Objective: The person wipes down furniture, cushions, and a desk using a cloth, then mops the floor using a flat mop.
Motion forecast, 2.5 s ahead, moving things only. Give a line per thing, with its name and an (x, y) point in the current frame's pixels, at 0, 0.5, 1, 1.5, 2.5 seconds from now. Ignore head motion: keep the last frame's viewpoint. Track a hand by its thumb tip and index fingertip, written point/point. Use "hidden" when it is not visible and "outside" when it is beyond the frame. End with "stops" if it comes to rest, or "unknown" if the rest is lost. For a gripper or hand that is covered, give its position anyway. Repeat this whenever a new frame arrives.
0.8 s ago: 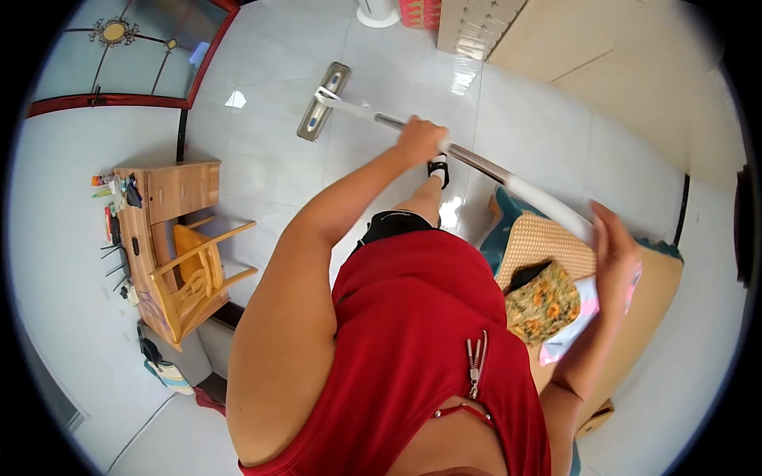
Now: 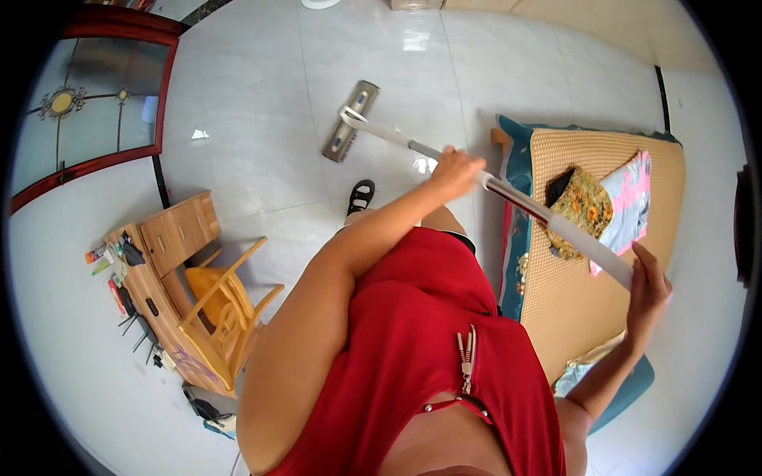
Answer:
flat mop with silver and white handle: (435, 155) (292, 156) (324, 246) (426, 379) (257, 287)
left hand: (470, 178)/(477, 170) (310, 147)/(305, 131) (331, 225)/(334, 223) (443, 382)/(443, 384) (303, 288)/(301, 285)
right hand: (640, 264)/(638, 249) (336, 223)/(342, 206) (381, 345)/(382, 331) outside (314, 405)/(314, 397)

